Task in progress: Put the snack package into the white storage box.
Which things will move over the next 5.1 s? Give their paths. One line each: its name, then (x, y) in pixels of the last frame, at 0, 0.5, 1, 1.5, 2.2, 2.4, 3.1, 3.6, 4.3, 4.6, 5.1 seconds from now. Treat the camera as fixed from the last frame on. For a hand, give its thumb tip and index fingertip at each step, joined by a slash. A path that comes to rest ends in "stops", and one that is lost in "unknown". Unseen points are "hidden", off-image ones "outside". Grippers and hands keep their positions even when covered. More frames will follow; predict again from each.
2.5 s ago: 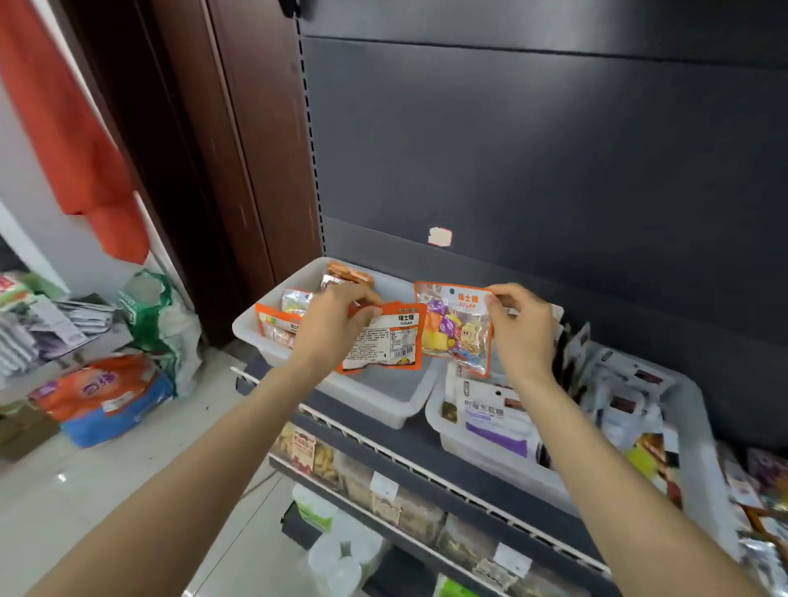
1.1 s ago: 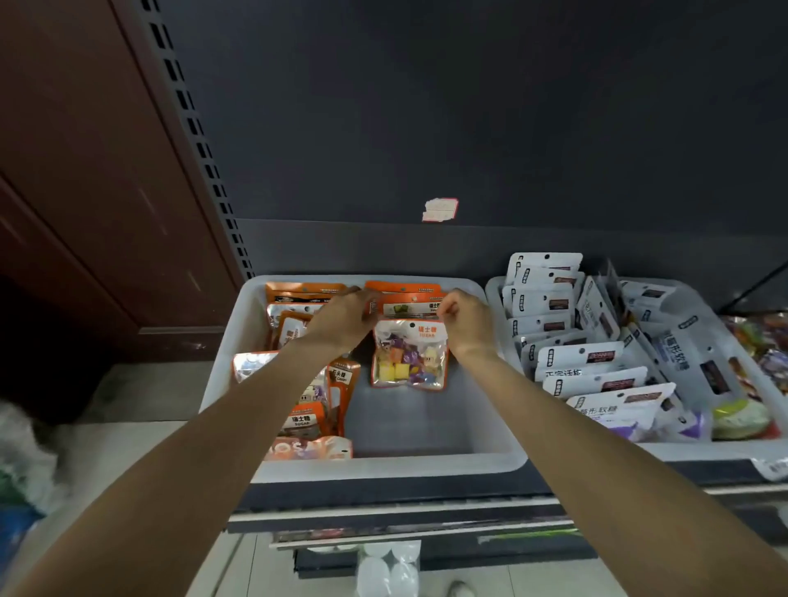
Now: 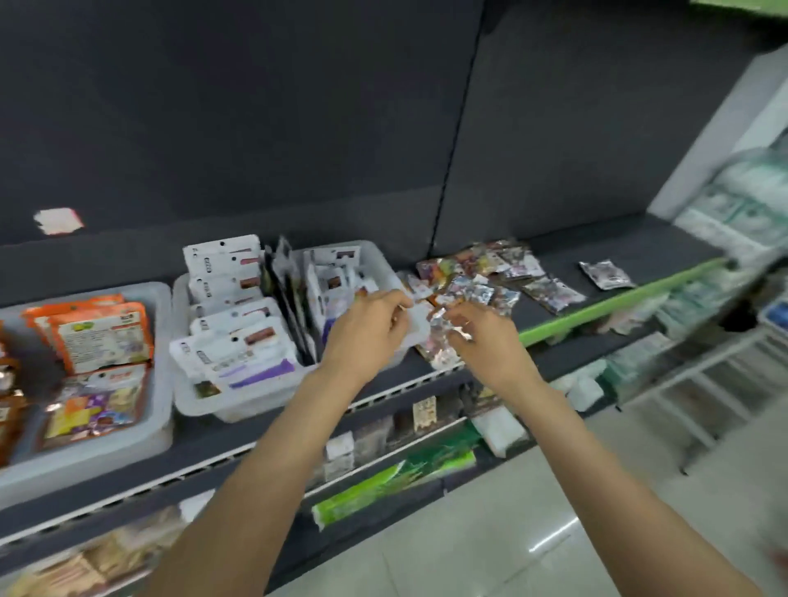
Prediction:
silver stone candy packets: (606, 275) (606, 275) (617, 268) (590, 274) (561, 271) (547, 289) (578, 262) (593, 250) (562, 253) (484, 304) (228, 348)
silver stone candy packet: (553, 293) (553, 293) (553, 293) (553, 293) (553, 293) (553, 293) (546, 299) (565, 275) (547, 258) (461, 336) (118, 422)
left hand: (404, 310)/(411, 302) (588, 292)/(585, 288) (567, 277)/(548, 263) (572, 296)/(545, 268) (548, 296)/(521, 272) (550, 295)/(527, 272) (543, 299)/(514, 275) (546, 258)/(538, 250) (519, 246)/(517, 245) (418, 314)/(424, 313) (41, 399)/(45, 391)
right hand: (449, 328)/(444, 312) (640, 316)/(627, 304) (617, 277)/(611, 258) (597, 278)/(580, 251) (564, 247)/(565, 248) (547, 263)/(544, 263) (579, 238)/(588, 240) (597, 226)/(593, 230) (555, 221)/(554, 227) (475, 259)/(473, 269) (205, 278)/(226, 296)

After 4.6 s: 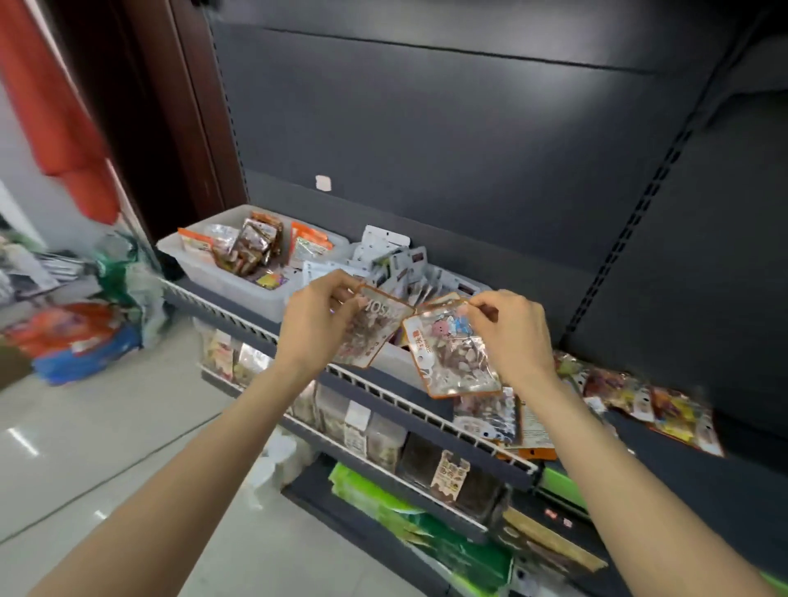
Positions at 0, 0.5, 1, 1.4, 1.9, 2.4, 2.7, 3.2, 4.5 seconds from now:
silver stone candy packets: (451, 350) (293, 260) (304, 233) (292, 260) (278, 284) (269, 281) stops
silver stone candy packet: (368, 326) (189, 231) (223, 219) (239, 249) (216, 248) hidden hidden hidden hidden
left hand: (361, 295)/(362, 295) (214, 224)/(214, 220) (237, 221)/(247, 224) (265, 262)/(276, 256) (263, 265)/(282, 254) (265, 274)/(286, 265) (268, 266)/(287, 257) (312, 225)/(327, 224) (584, 404)/(569, 362)
right hand: (464, 305)/(463, 315) (299, 215)/(302, 230) (310, 198)/(314, 209) (299, 229)/(303, 236) (290, 254)/(288, 242) (289, 259)/(301, 251) (293, 257)/(306, 247) (338, 244)/(349, 235) (634, 422)/(653, 397)

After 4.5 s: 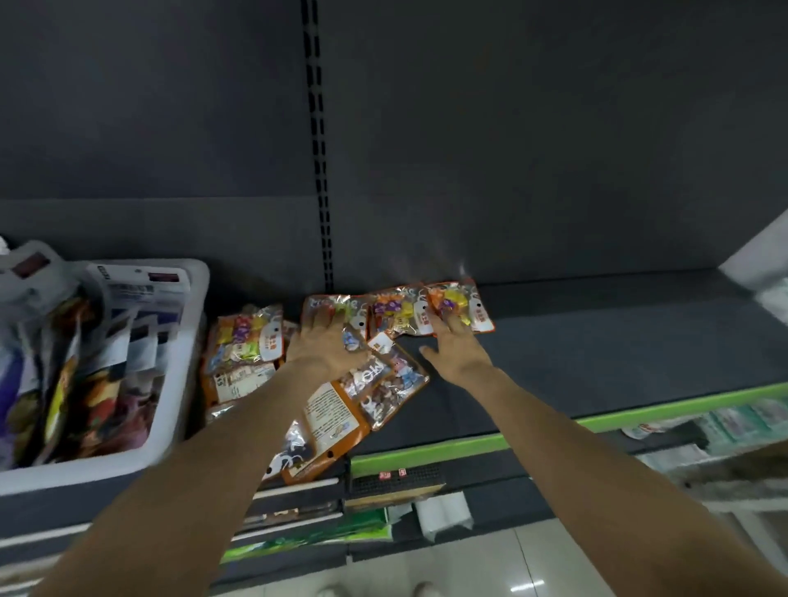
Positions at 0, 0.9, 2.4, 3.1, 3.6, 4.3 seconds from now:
green and orange candy packet: (335, 310) (450, 324) (465, 314) outside outside outside
colorful fruit candy packets: (431, 308) (504, 322) (515, 312) (8, 434) hidden outside
left hand: (371, 354)/(343, 308) (455, 342)/(424, 315) (448, 284)/(454, 282) outside unknown
right hand: (422, 345)/(429, 306) (494, 337)/(506, 307) (517, 289)/(502, 285) (129, 300)/(124, 315) outside outside

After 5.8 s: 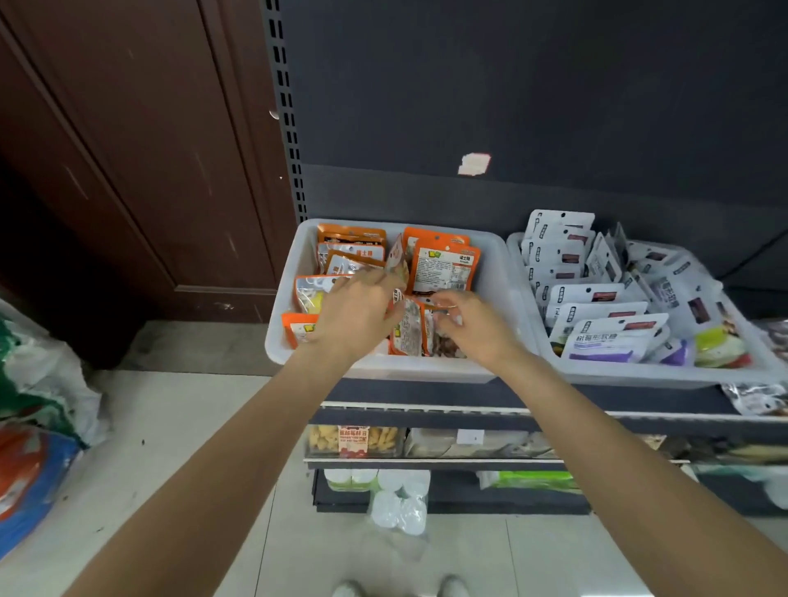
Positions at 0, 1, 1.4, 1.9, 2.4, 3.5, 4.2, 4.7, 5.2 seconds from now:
orange-backed stone candy packets: (777, 381) (777, 381) (777, 381) (770, 372) (783, 380) outside outside (739, 357) (500, 291)
silver stone candy packet: outside outside outside outside outside outside outside outside (587, 263)
left hand: (402, 294)/(403, 275) outside outside outside/(778, 330) outside outside outside (757, 298)/(765, 300) (494, 237)/(497, 244)
right hand: (432, 313)/(427, 294) outside outside outside outside outside outside outside (630, 230)/(617, 227)

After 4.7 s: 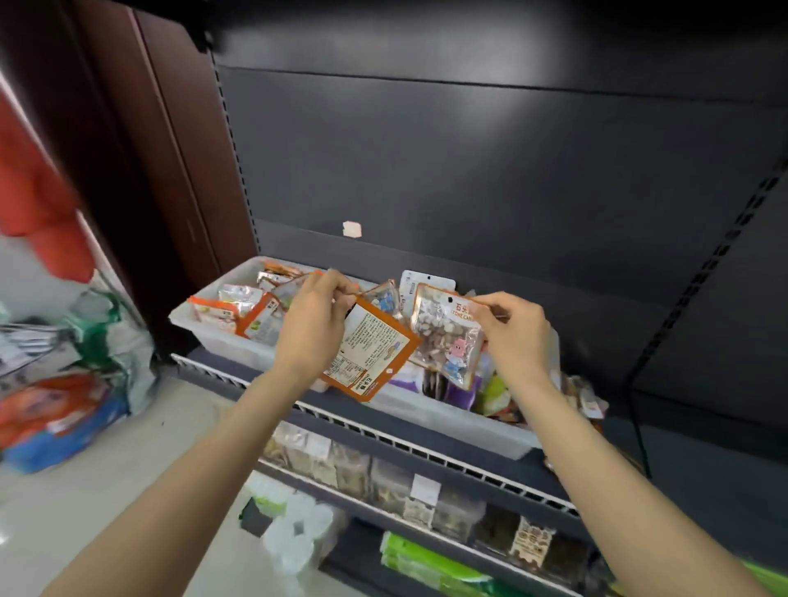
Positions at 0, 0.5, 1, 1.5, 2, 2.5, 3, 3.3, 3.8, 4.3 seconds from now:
orange-backed stone candy packets: (367, 348) (278, 291) (307, 342) (294, 311) hidden hidden hidden hidden hidden hidden
silver stone candy packet: (446, 334) (355, 289) (341, 286) (298, 343) stops
orange-backed snack packets: (570, 423) (570, 423) (570, 423) (570, 423) (570, 423) (570, 423) (570, 423) (570, 423) (570, 423) (622, 438)
colorful fruit candy packet: (574, 392) (574, 392) (574, 392) (574, 392) (574, 392) (574, 392) (574, 392) (599, 406) (667, 422) (682, 426)
brown-edged stone candy packet: (589, 476) (589, 476) (589, 476) (589, 476) (589, 476) (589, 476) (589, 476) (598, 478) (645, 488) (673, 492)
left hand: (345, 292)/(351, 295) (268, 252)/(269, 257) (303, 321)/(318, 309) (273, 309)/(285, 307) (347, 310)/(360, 307) (562, 417)/(567, 371) (569, 426)/(562, 374) (572, 420)/(563, 373) (618, 434)/(599, 392) (615, 445)/(578, 399)
right hand: (473, 303)/(465, 303) (378, 268)/(373, 265) (364, 270)/(356, 265) (312, 324)/(309, 320) (395, 345)/(399, 331) (603, 458)/(613, 438) (559, 461)/(573, 394) (578, 463)/(604, 417) (633, 459)/(672, 433) (658, 463)/(673, 431)

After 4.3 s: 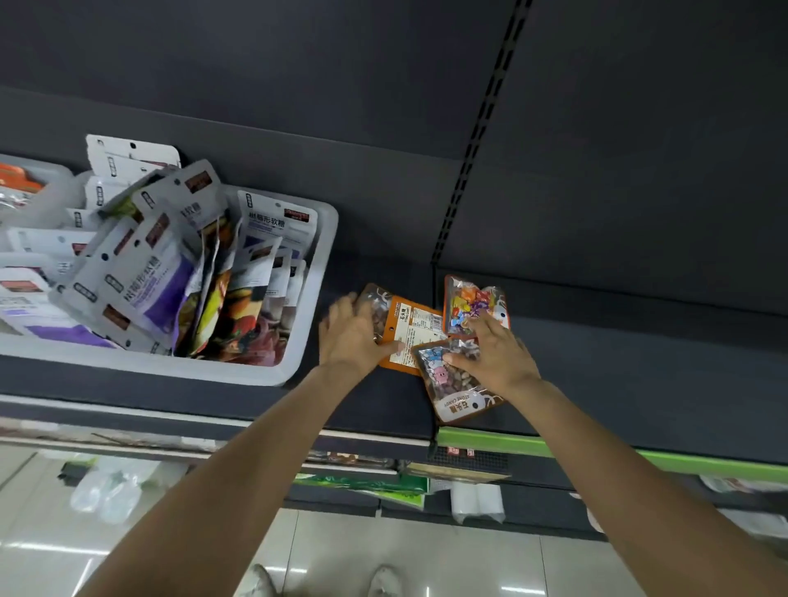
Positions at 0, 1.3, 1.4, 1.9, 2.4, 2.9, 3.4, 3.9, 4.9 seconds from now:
orange-backed snack packets: (410, 332) (407, 308) (407, 314) (404, 357) (374, 337) outside outside outside outside
colorful fruit candy packet: (475, 305) (465, 317) (458, 346) (459, 358) (458, 309) outside outside outside outside
brown-edged stone candy packet: (457, 379) (460, 388) (460, 388) (453, 400) (498, 353) hidden hidden hidden outside
left hand: (403, 342)/(370, 294) (376, 276)/(377, 276) (378, 280)/(378, 277) (386, 314)/(390, 312) (347, 274)/(355, 275) outside outside outside outside
right hand: (443, 354)/(467, 312) (479, 327)/(485, 322) (482, 351)/(483, 348) (483, 374)/(495, 364) (484, 288)/(479, 281) (59, 185)/(10, 184) outside outside outside

